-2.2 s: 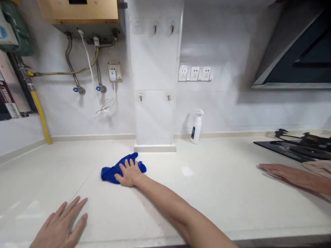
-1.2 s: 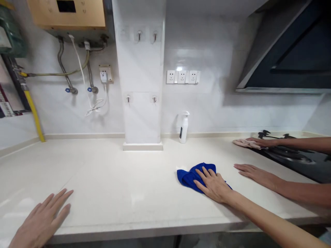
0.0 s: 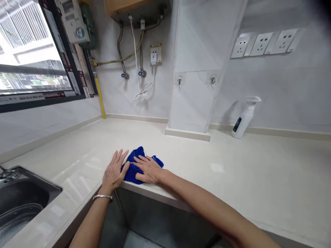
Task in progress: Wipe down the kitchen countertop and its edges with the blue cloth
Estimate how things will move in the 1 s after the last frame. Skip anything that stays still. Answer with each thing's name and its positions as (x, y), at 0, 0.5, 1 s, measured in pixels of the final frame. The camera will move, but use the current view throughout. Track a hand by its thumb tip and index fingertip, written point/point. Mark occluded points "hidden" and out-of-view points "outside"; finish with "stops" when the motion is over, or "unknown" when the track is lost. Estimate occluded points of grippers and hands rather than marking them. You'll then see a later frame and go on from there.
blue cloth: (138, 165) (229, 197) (307, 237)
left hand: (128, 163)/(127, 152) (118, 173)/(122, 163) (100, 185)/(98, 169)
right hand: (134, 177)/(131, 164) (237, 214)/(219, 188) outside/(286, 216)

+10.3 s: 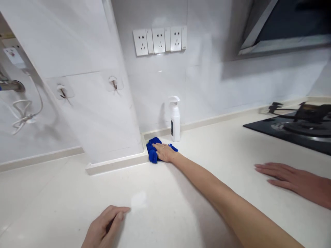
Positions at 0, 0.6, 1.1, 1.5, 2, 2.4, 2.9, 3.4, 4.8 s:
blue cloth: (157, 149) (166, 189) (182, 193) (178, 203) (205, 165) (147, 182) outside (262, 190) (130, 235)
left hand: (123, 215)/(128, 211) (116, 217)/(126, 212) (117, 222)/(128, 213) (118, 219)/(129, 212) (121, 216)/(132, 211) (108, 207)/(121, 194) (104, 204)/(116, 198) (121, 205)/(127, 206) outside/(143, 219)
right hand: (155, 152)/(152, 146) (168, 195)/(164, 184) (191, 202)/(179, 172) (167, 214)/(169, 182) (188, 168)/(192, 158) (132, 201)/(140, 178) outside/(228, 243) (242, 196)/(245, 176) (180, 203)/(170, 205)

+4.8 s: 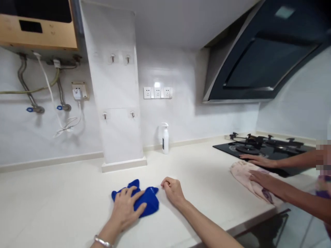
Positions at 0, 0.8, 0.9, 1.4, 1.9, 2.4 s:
blue cloth: (138, 198) (138, 174) (126, 175) (65, 197) (111, 223) (183, 225)
left hand: (145, 204)/(145, 192) (143, 175)/(141, 170) (132, 175)/(130, 171) (80, 188)/(74, 187) (118, 223)/(116, 211) (198, 237)/(189, 218)
right hand: (167, 184)/(161, 188) (172, 187)/(169, 187) stops

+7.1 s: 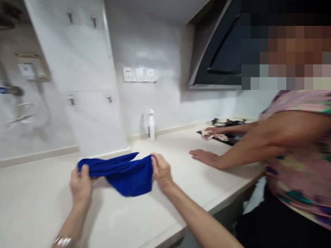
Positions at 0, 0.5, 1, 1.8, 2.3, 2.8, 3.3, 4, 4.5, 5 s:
blue cloth: (122, 173) (131, 178) (133, 188) (130, 194) (128, 177) (126, 184) (128, 186) (123, 190) (113, 202) (110, 202)
right hand: (152, 159)/(148, 156) (166, 152)/(163, 149) (163, 159)/(165, 148) (130, 219)/(124, 201) (150, 163)/(145, 157) (159, 170)/(153, 163) (150, 155)/(148, 159) (144, 195)/(138, 197) (145, 182)/(139, 176) (95, 210)/(97, 191)

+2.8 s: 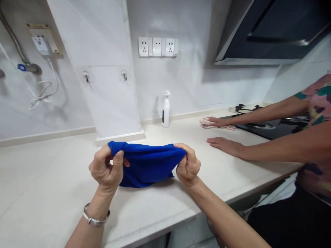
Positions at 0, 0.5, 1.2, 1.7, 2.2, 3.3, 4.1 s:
blue cloth: (147, 164) (146, 166) (140, 169) (131, 178) (128, 178) (164, 153) (99, 182)
left hand: (121, 151)/(116, 149) (132, 146)/(130, 149) (113, 163)/(112, 169) (130, 166)/(129, 161) (101, 162)/(96, 156) (87, 182)/(79, 174) (71, 173)/(68, 169)
right hand: (182, 154)/(176, 146) (169, 138)/(165, 142) (161, 175)/(155, 177) (162, 164)/(156, 158) (115, 183)/(115, 167) (151, 152)/(155, 145) (82, 196)/(83, 178)

